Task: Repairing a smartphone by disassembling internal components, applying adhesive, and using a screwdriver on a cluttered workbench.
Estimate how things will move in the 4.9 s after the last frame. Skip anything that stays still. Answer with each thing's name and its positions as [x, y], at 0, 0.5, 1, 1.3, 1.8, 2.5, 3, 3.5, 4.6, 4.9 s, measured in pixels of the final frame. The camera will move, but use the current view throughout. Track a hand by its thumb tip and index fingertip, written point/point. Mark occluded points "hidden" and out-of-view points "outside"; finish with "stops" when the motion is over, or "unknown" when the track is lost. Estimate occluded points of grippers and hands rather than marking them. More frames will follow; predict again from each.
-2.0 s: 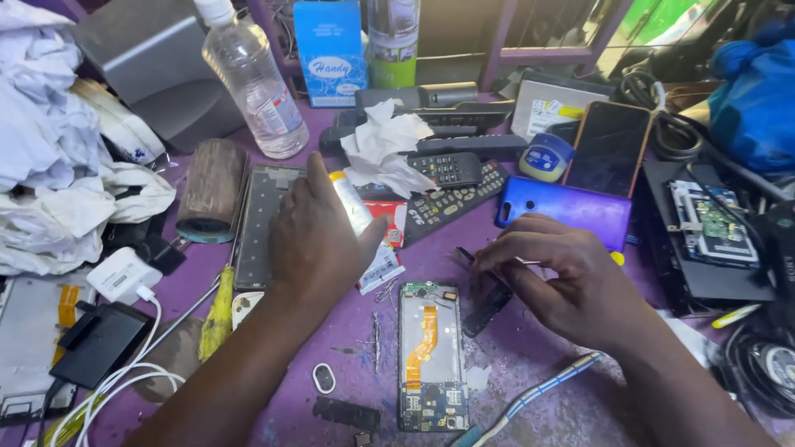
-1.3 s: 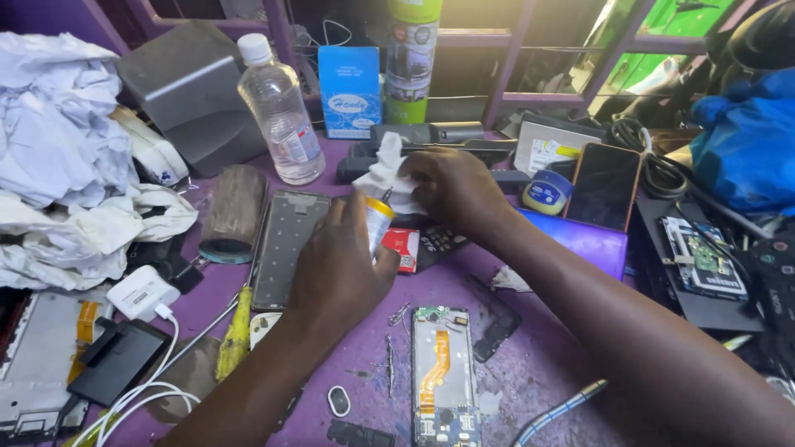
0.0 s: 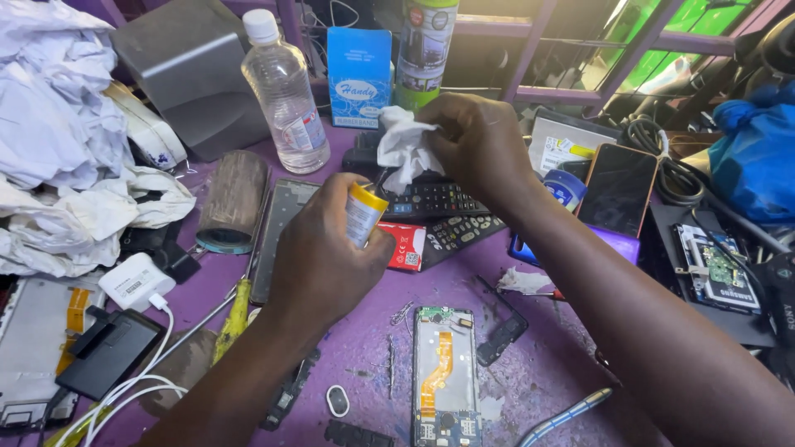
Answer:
glue tube with yellow band: [359, 223] [369, 238] [395, 274] [398, 276] [396, 277] [400, 276] [401, 275] [419, 295] [426, 294] [392, 264]
crumpled white tissue: [405, 147] [394, 166] stops
small black glue cap: hidden hidden [477, 246] [473, 249] [473, 248] [469, 243] [465, 243] [439, 267] [449, 266] [347, 227]
left hand: [378, 245]/[362, 187] [382, 256]/[376, 219] [401, 293]/[417, 249] [406, 296]/[420, 248] [406, 296]/[420, 248] [412, 294]/[421, 247] [406, 291]/[417, 250] [414, 307]/[423, 275] [415, 308]/[420, 278] [400, 285]/[414, 215]
right hand: [432, 131]/[417, 116] [461, 144]/[463, 152] [479, 255]/[472, 240] [476, 253]/[472, 243] [477, 249]/[478, 246] [473, 253]/[469, 239] [468, 251]/[469, 246] [442, 258]/[474, 292] [444, 273]/[488, 306] [475, 269]/[505, 317]

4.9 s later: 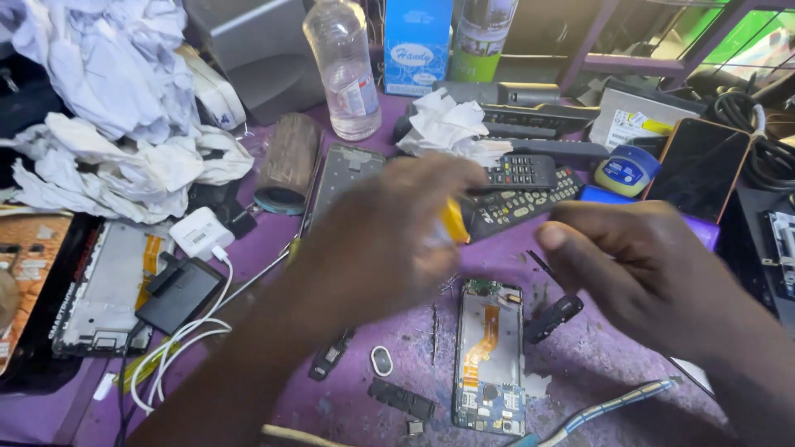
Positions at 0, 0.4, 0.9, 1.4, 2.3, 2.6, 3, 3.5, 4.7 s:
glue tube with yellow band: [450, 225] [281, 205] [286, 233] [275, 225] stops
small black glue cap: [401, 188] [299, 144] [343, 185] [355, 195] stops
black U-shaped plastic phone frame: [554, 317] [554, 317] [568, 308] [561, 279] [555, 248] [544, 257] [548, 251] [544, 256] [541, 268]
left hand: [456, 248]/[476, 175] [320, 188]/[308, 153] [318, 207]/[301, 171] [494, 342]/[494, 294] [522, 266]/[530, 237] [525, 272]/[533, 266] [521, 267]/[528, 262] [512, 265]/[523, 264] [515, 277]/[521, 271]
right hand: [542, 233]/[568, 287] [606, 290]/[610, 286] [582, 293]/[596, 314] [585, 295]/[591, 291] [576, 261]/[587, 261] [561, 272]/[577, 269] [549, 311]/[552, 300] [543, 303]/[552, 298] [535, 308]/[551, 309]

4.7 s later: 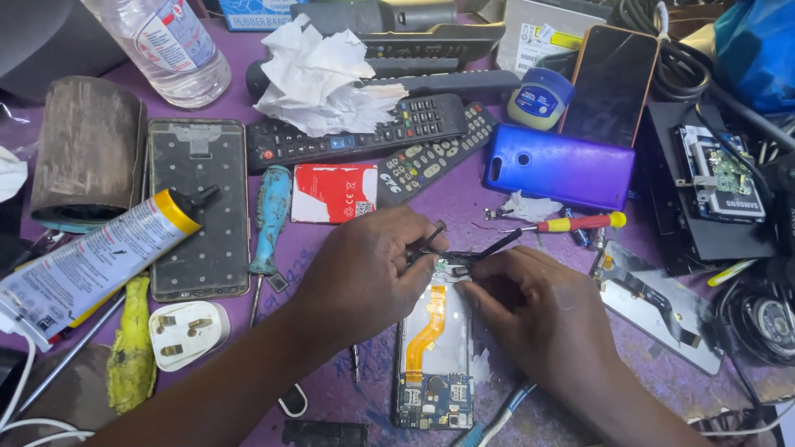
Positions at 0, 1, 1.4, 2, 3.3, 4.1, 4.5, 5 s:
black U-shaped plastic phone frame: [460, 256] [441, 254] [427, 251] [423, 259] [429, 271] [432, 266] stops
opened smartphone with orange flex cable: [435, 344] [457, 343] [474, 315] [469, 320] [474, 321] stops
left hand: [434, 260]/[441, 253] [411, 264]/[409, 257] [399, 266]/[388, 267] [407, 273]/[384, 276] [436, 283]/[434, 260] [434, 278]/[429, 266] stops
right hand: [463, 289]/[479, 286] [473, 295]/[493, 305] [469, 275]/[454, 262] [443, 282]/[452, 264] [443, 277]/[461, 269] [449, 281]/[461, 273] [443, 279]/[456, 261] [444, 279]/[458, 267]

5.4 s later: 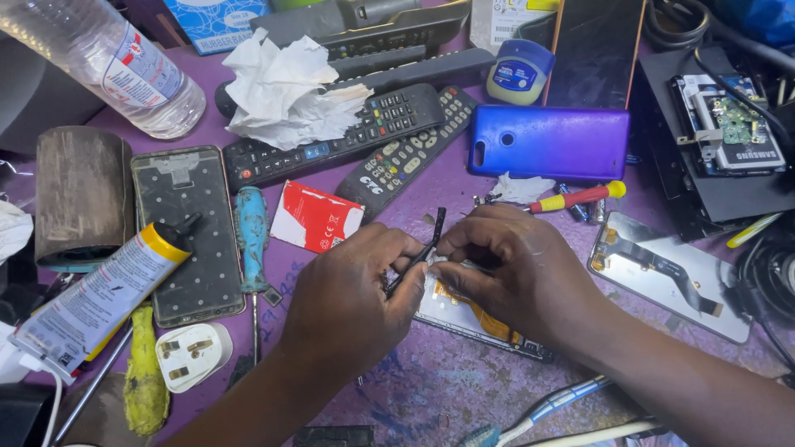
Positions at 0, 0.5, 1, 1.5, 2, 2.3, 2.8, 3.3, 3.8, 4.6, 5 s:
opened smartphone with orange flex cable: [472, 314] [476, 311] [483, 314] [489, 311] [490, 312] [490, 312] [491, 311] [489, 311] stops
left hand: [421, 272]/[417, 266] [421, 270]/[422, 266] [425, 274]/[426, 268] [426, 267]/[426, 264] [426, 272]/[430, 263] [423, 271]/[427, 262] [426, 271]/[428, 263] [424, 273]/[430, 267] [420, 271]/[427, 264] [419, 267]/[424, 238] [416, 266]/[422, 236]
right hand: [430, 269]/[445, 261] [443, 262]/[451, 261] [438, 262]/[451, 262] [440, 265]/[450, 237] [439, 261]/[461, 258] [437, 263]/[458, 260] [437, 265]/[446, 254] [441, 265]/[459, 261] [461, 252]/[461, 249] [444, 270]/[452, 271] [431, 262]/[441, 257]

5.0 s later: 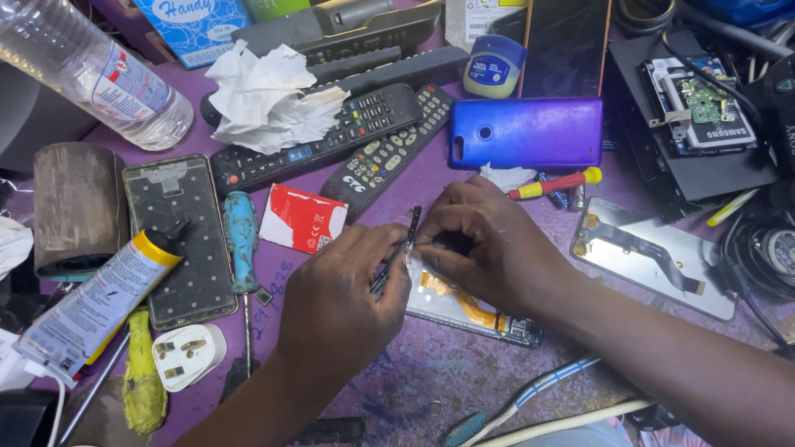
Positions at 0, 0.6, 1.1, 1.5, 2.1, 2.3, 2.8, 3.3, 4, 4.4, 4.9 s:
black U-shaped plastic phone frame: [393, 258] [392, 260] [397, 252] [405, 242] [414, 240] [416, 245] [424, 253] [413, 276] [408, 276] [410, 277] [420, 260]
opened smartphone with orange flex cable: [467, 302] [466, 299] [464, 300] [467, 298] [464, 296] [471, 297] [480, 303] [478, 299] [472, 297] [474, 299] [483, 299]
left hand: [398, 259]/[402, 230] [396, 264]/[406, 223] [396, 262]/[407, 222] [396, 261]/[408, 227] [399, 263]/[408, 252] [400, 265]/[411, 245] [405, 268]/[414, 243] [413, 287]/[415, 233] [425, 336]/[415, 237] [418, 340]/[418, 236] [422, 273]/[412, 231]
right hand: [413, 255]/[422, 251] [433, 260]/[419, 258] [424, 275]/[398, 264] [439, 242]/[425, 221] [465, 292]/[461, 236] [481, 290]/[462, 218] [463, 251]/[460, 257] [464, 258]/[456, 261] [477, 267]/[472, 271] [478, 273]/[471, 274] [470, 266]/[463, 265]

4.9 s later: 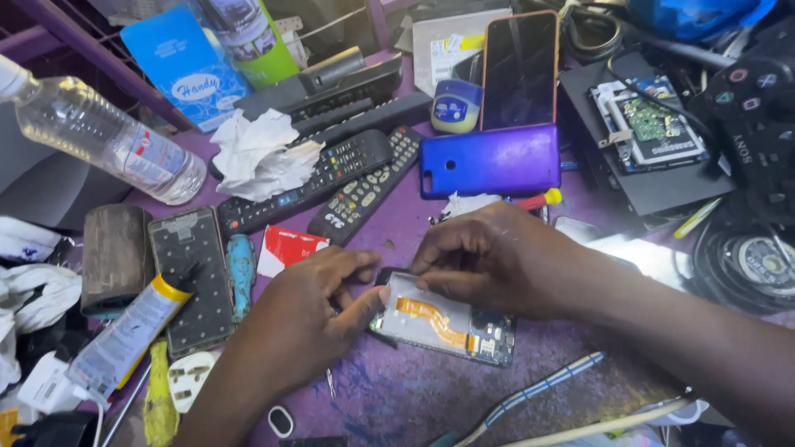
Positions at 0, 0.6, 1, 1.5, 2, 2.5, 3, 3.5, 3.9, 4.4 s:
left hand: [384, 298]/[381, 259] [383, 297]/[395, 264] [383, 297]/[396, 265] [381, 296]/[396, 264] [380, 296]/[394, 266] [388, 296]/[393, 267] [390, 299]/[394, 271] [394, 299]/[392, 268] [397, 297]/[390, 266] [395, 295]/[389, 273]
right hand: [419, 289]/[415, 289] [414, 264]/[400, 259] [413, 272]/[406, 267] [410, 267]/[411, 276] [393, 271]/[403, 281] [402, 273]/[406, 280] [406, 279]/[403, 281] [445, 275]/[406, 273] [420, 288]/[414, 270] [422, 263]/[413, 265]

